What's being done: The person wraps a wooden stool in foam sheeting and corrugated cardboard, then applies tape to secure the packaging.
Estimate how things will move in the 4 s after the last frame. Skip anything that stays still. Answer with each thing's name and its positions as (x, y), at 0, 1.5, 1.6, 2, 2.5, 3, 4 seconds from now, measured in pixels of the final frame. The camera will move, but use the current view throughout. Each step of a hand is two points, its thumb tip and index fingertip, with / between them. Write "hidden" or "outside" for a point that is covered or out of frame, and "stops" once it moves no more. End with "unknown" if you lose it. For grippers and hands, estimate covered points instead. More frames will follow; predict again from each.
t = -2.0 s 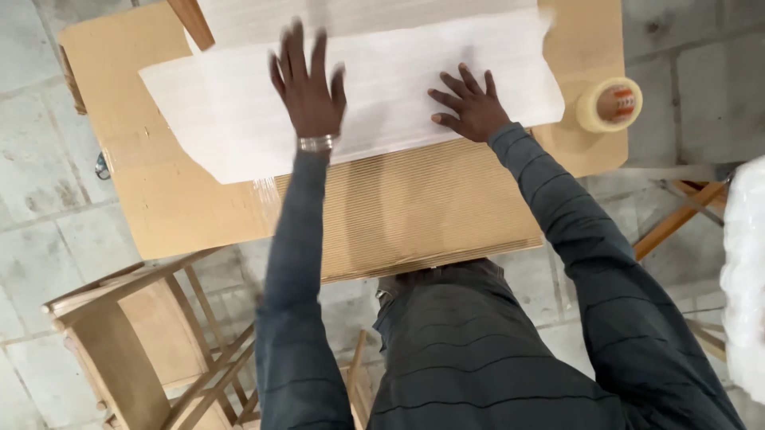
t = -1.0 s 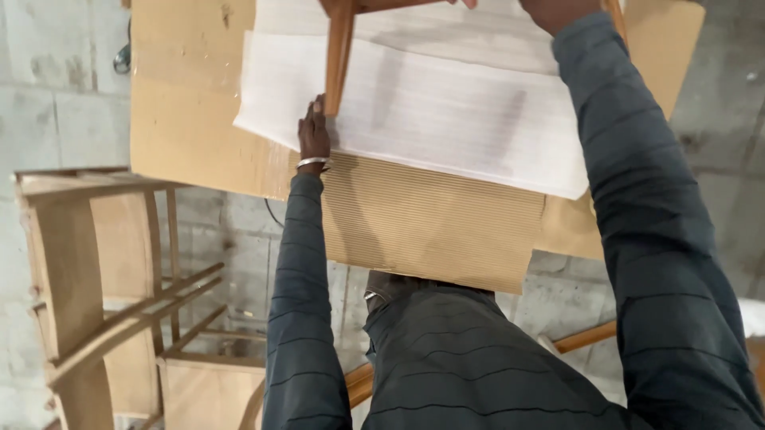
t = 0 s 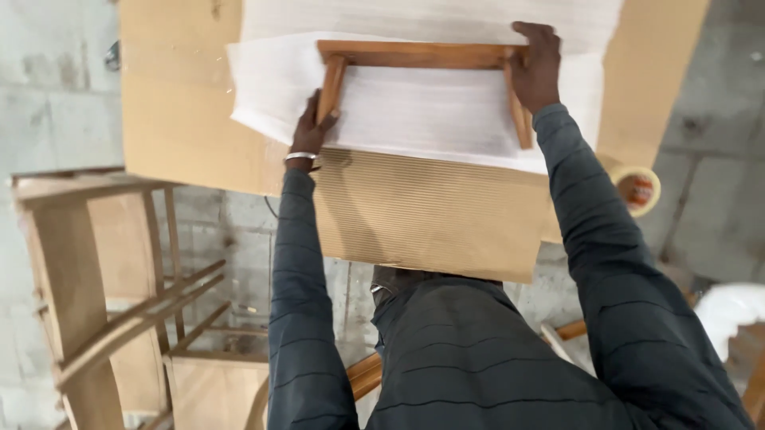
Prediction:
small wooden stool frame: (424, 56) (436, 53) (432, 54) (318, 124) hidden hidden hidden
white foam sheet: (424, 90) (424, 90) (424, 90) (409, 99) (418, 113) (432, 114) (432, 126)
left hand: (336, 114)/(320, 90) (339, 104)/(323, 83) (339, 104)/(317, 82) (378, 189)/(368, 167) (378, 174)/(365, 168) (362, 153)/(366, 164) (350, 152)/(323, 140)
right hand: (508, 56)/(511, 29) (518, 51)/(557, 10) (513, 28)/(543, 2) (486, 133)/(458, 113) (426, 196)/(420, 179) (421, 184)/(412, 170) (328, 102)/(321, 84)

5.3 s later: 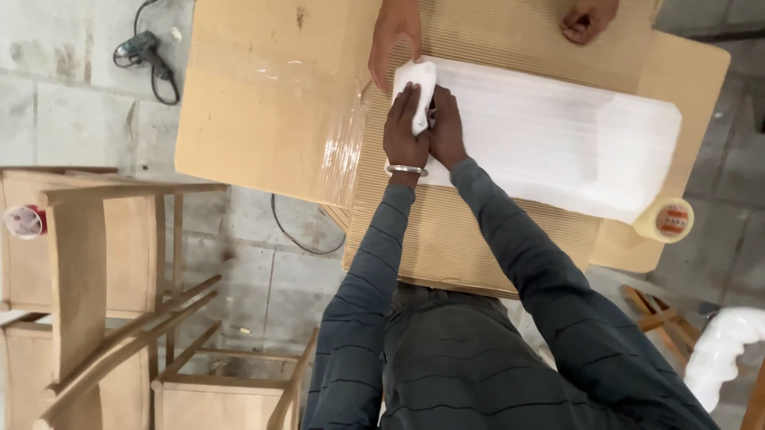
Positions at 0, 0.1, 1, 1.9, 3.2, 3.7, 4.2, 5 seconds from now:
white foam sheet: (532, 137) (535, 143) (555, 139) (522, 153) (522, 153) (485, 153) (476, 141) (471, 155)
roll of clear tape: (666, 220) (666, 220) (747, 190) (480, 123) (652, 168) (665, 157) stops
left hand: (425, 122)/(418, 88) (449, 132)/(429, 93) (484, 160)/(480, 139) (366, 106)/(367, 109) (579, 183)/(593, 162) (554, 230)/(545, 206) (571, 154)/(579, 137) (541, 160)/(540, 144)
right hand: (426, 116)/(429, 91) (450, 131)/(453, 103) (721, 211)/(723, 206) (458, 136)/(452, 106) (608, 184)/(616, 169) (559, 179)/(557, 171) (544, 167)/(547, 154) (554, 196)/(558, 205)

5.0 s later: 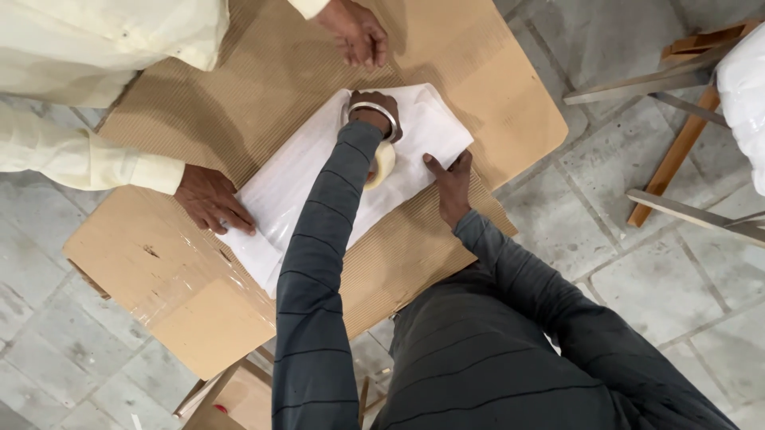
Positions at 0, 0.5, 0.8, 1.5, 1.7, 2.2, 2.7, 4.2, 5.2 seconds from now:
white foam sheet: (341, 185) (317, 182) (312, 185) (330, 186) (327, 189) (323, 189) (321, 190) (324, 197) (324, 197)
roll of clear tape: (379, 164) (379, 164) (379, 164) (379, 164) (379, 164) (349, 176) (370, 161) (458, 92) (464, 75)
left hand: (392, 132)/(384, 114) (399, 97)/(395, 98) (399, 139)/(386, 131) (472, 161)/(459, 137) (472, 144)/(451, 131) (455, 142)/(435, 122) (445, 142)/(416, 125) (430, 73)/(427, 77) (433, 85)/(431, 87)
right hand: (427, 154)/(449, 144) (401, 143)/(406, 134) (404, 140)/(400, 131) (402, 114)/(405, 110) (408, 122)/(413, 116) (394, 165)/(356, 157) (402, 137)/(383, 138) (434, 89)/(433, 74) (449, 98)/(448, 96)

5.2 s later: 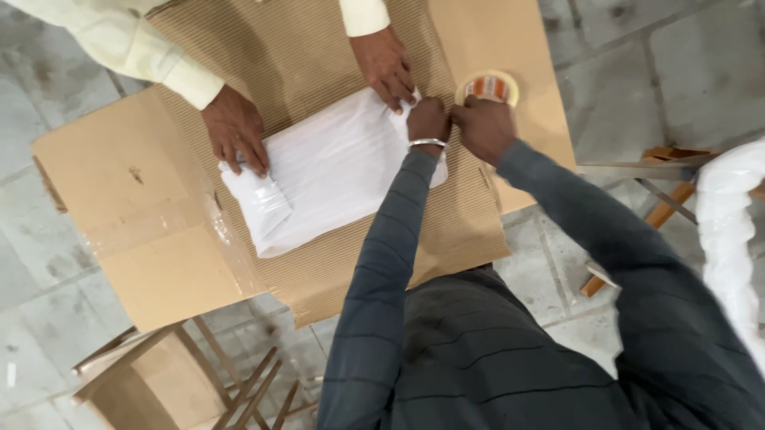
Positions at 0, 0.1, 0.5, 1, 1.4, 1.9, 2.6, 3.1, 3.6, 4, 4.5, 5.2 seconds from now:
white foam sheet: (335, 171) (335, 171) (335, 171) (336, 205) (326, 202) (320, 192) (317, 197) (326, 191) (326, 191) (326, 191) hidden hidden
roll of clear tape: (489, 94) (502, 101) (525, 121) (503, 194) stops
corrugated cardboard sheet: (341, 245) (341, 245) (341, 245) (341, 245) (341, 245) (341, 245) (341, 245) (349, 263) (324, 317) (289, 269) (301, 199) (304, 212)
left hand: (443, 109)/(440, 111) (441, 110)/(438, 111) (451, 124)/(447, 101) (303, 258)/(258, 246) (288, 246)/(260, 232) (281, 235)/(255, 223) (283, 242)/(246, 235) (298, 287)/(265, 285) (248, 289)/(250, 268) (229, 261)/(225, 238) (355, 217)/(322, 190) (366, 214)/(330, 183)
right hand: (458, 121)/(457, 120) (471, 126)/(467, 126) (494, 143)/(490, 115) (426, 172)/(448, 134) (426, 169)/(447, 132) (419, 147)/(442, 112) (425, 152)/(452, 114) (467, 206)/(487, 176) (448, 311)/(421, 263) (384, 132)/(387, 126) (362, 110)/(366, 99) (357, 196)/(337, 178)

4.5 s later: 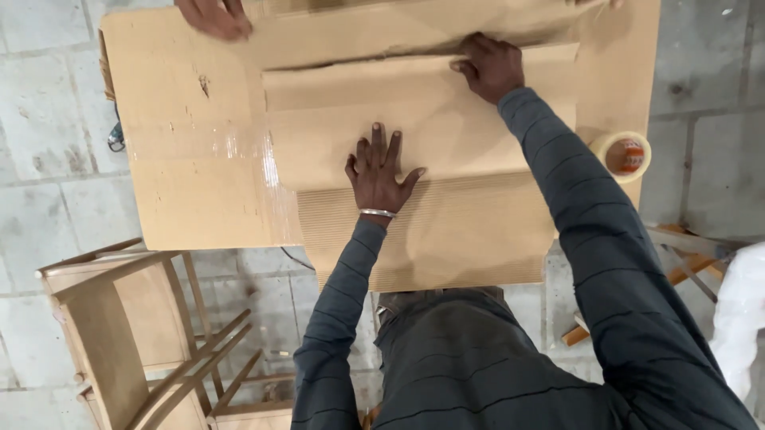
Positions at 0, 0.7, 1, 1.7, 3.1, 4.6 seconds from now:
roll of clear tape: (622, 156) (622, 156) (622, 156) (622, 156) (638, 145) (459, 206)
corrugated cardboard sheet: (418, 113) (428, 124) (418, 118) (422, 123) (463, 118) (467, 97)
left hand: (424, 168)/(398, 132) (428, 173)/(399, 132) (427, 162)/(406, 143) (431, 198)/(397, 157) (428, 185)/(408, 146) (468, 47)/(448, 57)
right hand: (458, 65)/(465, 55) (437, 145)/(427, 119) (437, 151)/(423, 123) (437, 160)/(421, 133) (597, 168)/(604, 158) (447, 188)/(445, 189)

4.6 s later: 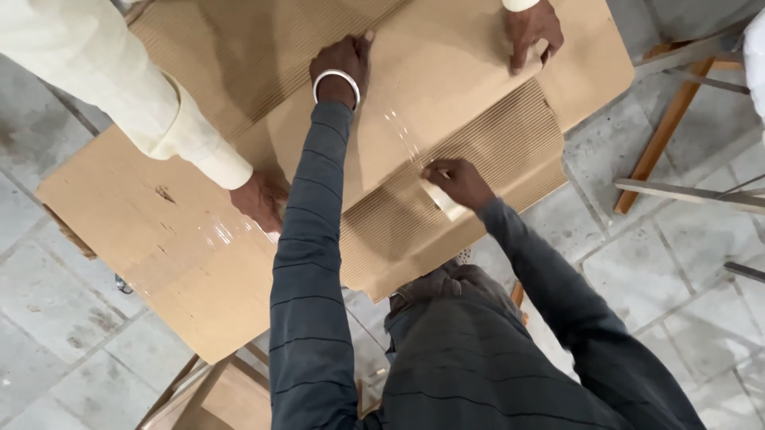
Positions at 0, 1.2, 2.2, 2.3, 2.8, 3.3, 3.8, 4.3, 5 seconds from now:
roll of clear tape: (445, 195) (479, 223) (379, 161) (375, 155) (427, 226) (431, 210) (423, 156) (439, 147) (354, 62)
corrugated cardboard sheet: (394, 102) (406, 115) (376, 116) (373, 123) (371, 128) (382, 115) (379, 91) (380, 87) (414, 106)
left hand: (371, 38)/(359, 55) (297, 232)/(307, 246) (375, 153)/(341, 119) (379, 153)/(341, 124) (375, 144)/(339, 112) (388, 143)/(349, 113) (374, 130)/(349, 66) (381, 117)/(350, 69) (401, 167)/(388, 139)
right hand: (426, 176)/(425, 176) (450, 150)/(442, 152) (344, 95)/(342, 88) (340, 78)/(334, 77) (396, 150)/(392, 148) (413, 169)/(413, 167) (395, 131)/(393, 131) (419, 158)/(414, 127) (456, 193)/(440, 189)

